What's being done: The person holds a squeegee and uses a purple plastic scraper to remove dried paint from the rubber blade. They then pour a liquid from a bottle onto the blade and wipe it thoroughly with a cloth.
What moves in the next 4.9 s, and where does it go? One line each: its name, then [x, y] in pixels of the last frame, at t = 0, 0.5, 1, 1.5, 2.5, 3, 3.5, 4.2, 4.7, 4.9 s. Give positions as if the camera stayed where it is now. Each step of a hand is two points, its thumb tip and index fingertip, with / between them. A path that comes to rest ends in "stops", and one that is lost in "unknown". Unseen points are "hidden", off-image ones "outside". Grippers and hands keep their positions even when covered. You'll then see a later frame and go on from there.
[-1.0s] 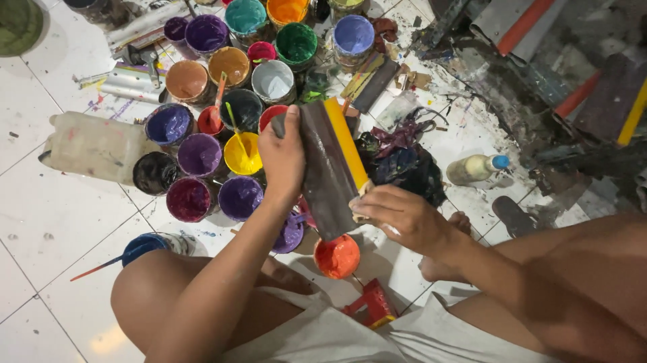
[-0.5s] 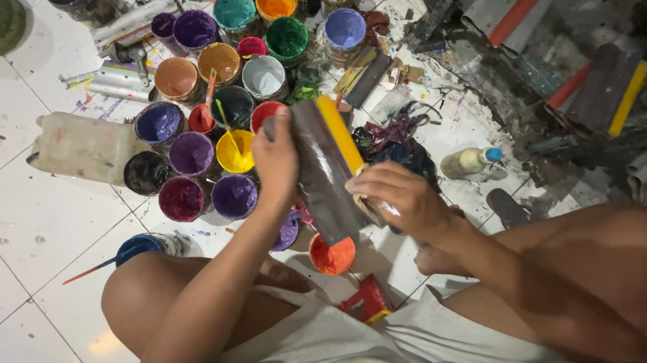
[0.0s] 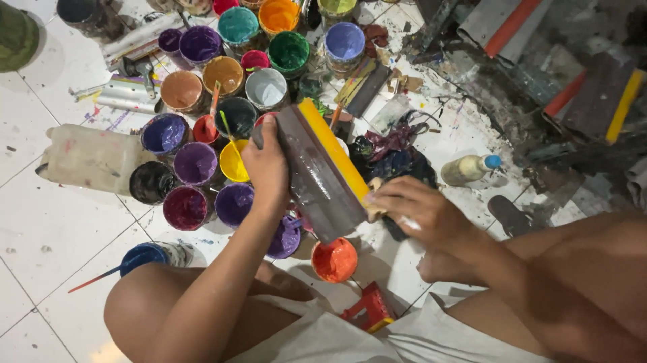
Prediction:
dark squeegee with yellow rubber blade: [321, 169] [357, 200] [345, 218] [343, 219] [350, 180] [332, 171] [321, 203] [320, 216] [328, 216] [328, 216]
stained beige cloth: [376, 201] [388, 192] [412, 150] [373, 208] [394, 175] [387, 171] [390, 147] [367, 159] [373, 159] [373, 160]
left hand: [271, 115]/[282, 132] [335, 143]/[337, 162] [343, 140]/[346, 151] [339, 140]/[347, 153] [357, 199]/[346, 185] [322, 190]/[303, 170] [345, 176]/[360, 179] [362, 189]/[370, 189] [363, 189]/[371, 192] [332, 193]/[337, 196]
right hand: [384, 208]/[371, 205] [392, 167]/[376, 163] [423, 133]/[423, 127] [376, 228]/[362, 219] [392, 179]/[386, 172] [417, 155]/[409, 154] [403, 151]/[392, 138] [369, 179]/[352, 177] [374, 181]/[357, 179] [382, 168]/[366, 165]

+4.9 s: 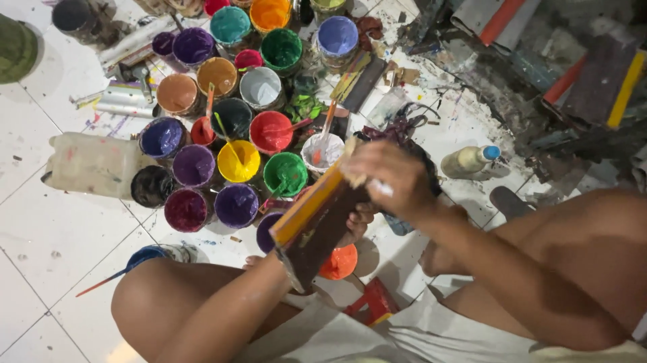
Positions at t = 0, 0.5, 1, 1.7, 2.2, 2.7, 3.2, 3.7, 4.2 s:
dark squeegee with yellow rubber blade: [318, 220] [326, 239] [334, 226] [339, 214] [329, 221] [333, 227] [338, 238] [356, 194] [334, 167]
stained beige cloth: [355, 164] [351, 177] [354, 175] [415, 144] [386, 168] [385, 160] [355, 179] [412, 152] [391, 183]
left hand: [322, 196]/[327, 199] [326, 219]/[330, 223] [357, 189]/[360, 196] [366, 193]/[373, 202] [365, 186]/[387, 195] [364, 190]/[375, 198] [365, 176]/[373, 184] [339, 140]/[348, 160] [273, 134]/[297, 140]
right hand: [365, 172]/[348, 169] [349, 234]/[326, 222] [357, 216]/[342, 208] [433, 120]/[443, 120] [394, 166]/[377, 157] [391, 165]/[381, 157] [354, 210]/[347, 208] [423, 131]/[438, 120] [379, 195]/[383, 159]

